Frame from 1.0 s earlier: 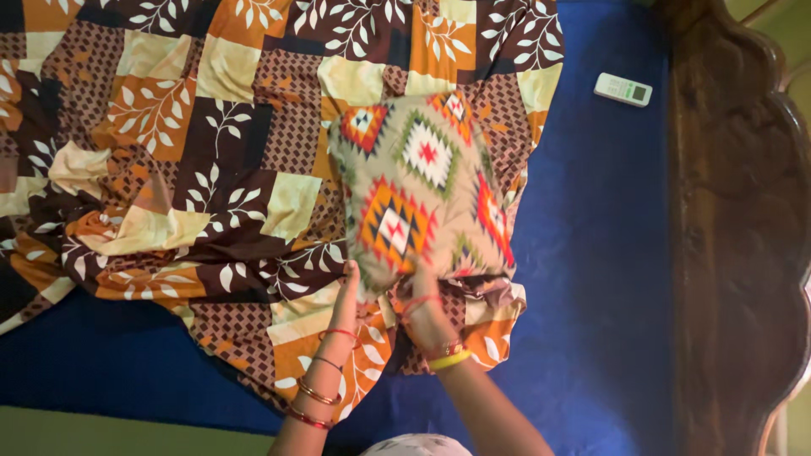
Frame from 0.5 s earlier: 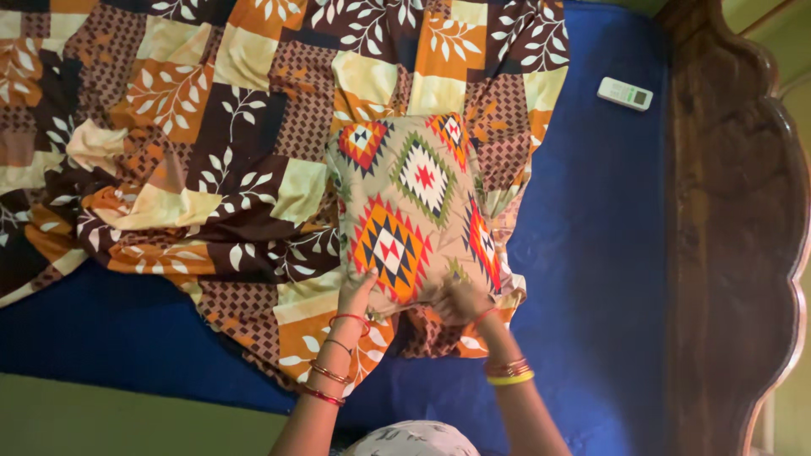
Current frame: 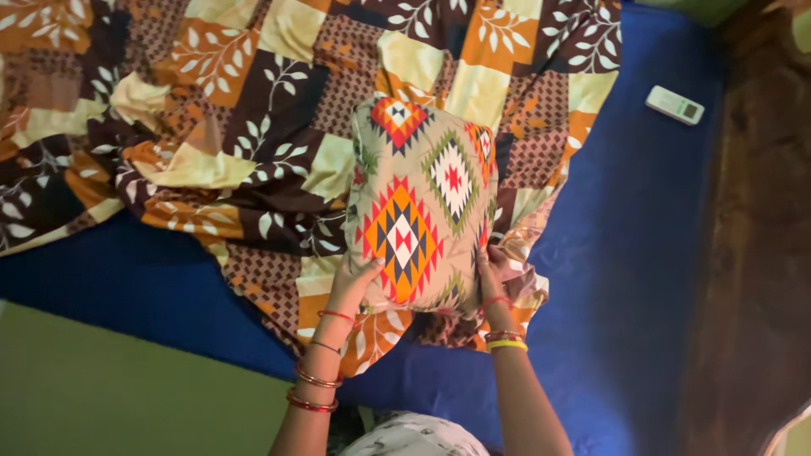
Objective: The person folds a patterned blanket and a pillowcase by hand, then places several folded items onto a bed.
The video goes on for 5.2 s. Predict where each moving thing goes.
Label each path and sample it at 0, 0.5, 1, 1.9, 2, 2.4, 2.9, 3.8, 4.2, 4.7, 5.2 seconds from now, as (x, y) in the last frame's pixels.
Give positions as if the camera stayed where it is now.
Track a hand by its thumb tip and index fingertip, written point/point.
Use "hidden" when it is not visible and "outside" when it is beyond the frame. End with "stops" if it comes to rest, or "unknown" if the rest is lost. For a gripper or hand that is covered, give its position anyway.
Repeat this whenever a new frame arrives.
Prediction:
beige cushion with colorful diamond pattern: (423, 206) (372, 227) (81, 221) outside outside outside outside outside outside outside outside
left hand: (380, 260)/(369, 240) (310, 302)/(302, 270) outside outside outside outside outside outside outside outside outside
right hand: (480, 246)/(475, 246) (438, 265)/(421, 266) (234, 244)/(248, 212) outside outside outside outside outside outside outside outside

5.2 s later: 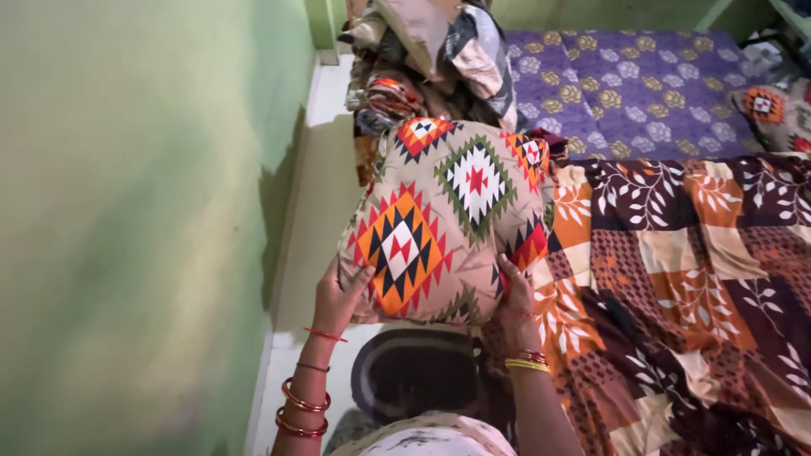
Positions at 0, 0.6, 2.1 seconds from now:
beige cushion with colorful diamond pattern: (447, 222) (478, 146) (510, 90)
left hand: (373, 270)/(359, 254) (406, 151)/(398, 151) (452, 37)/(446, 5)
right hand: (504, 258)/(502, 245) (515, 193)/(520, 185) (504, 98)/(500, 103)

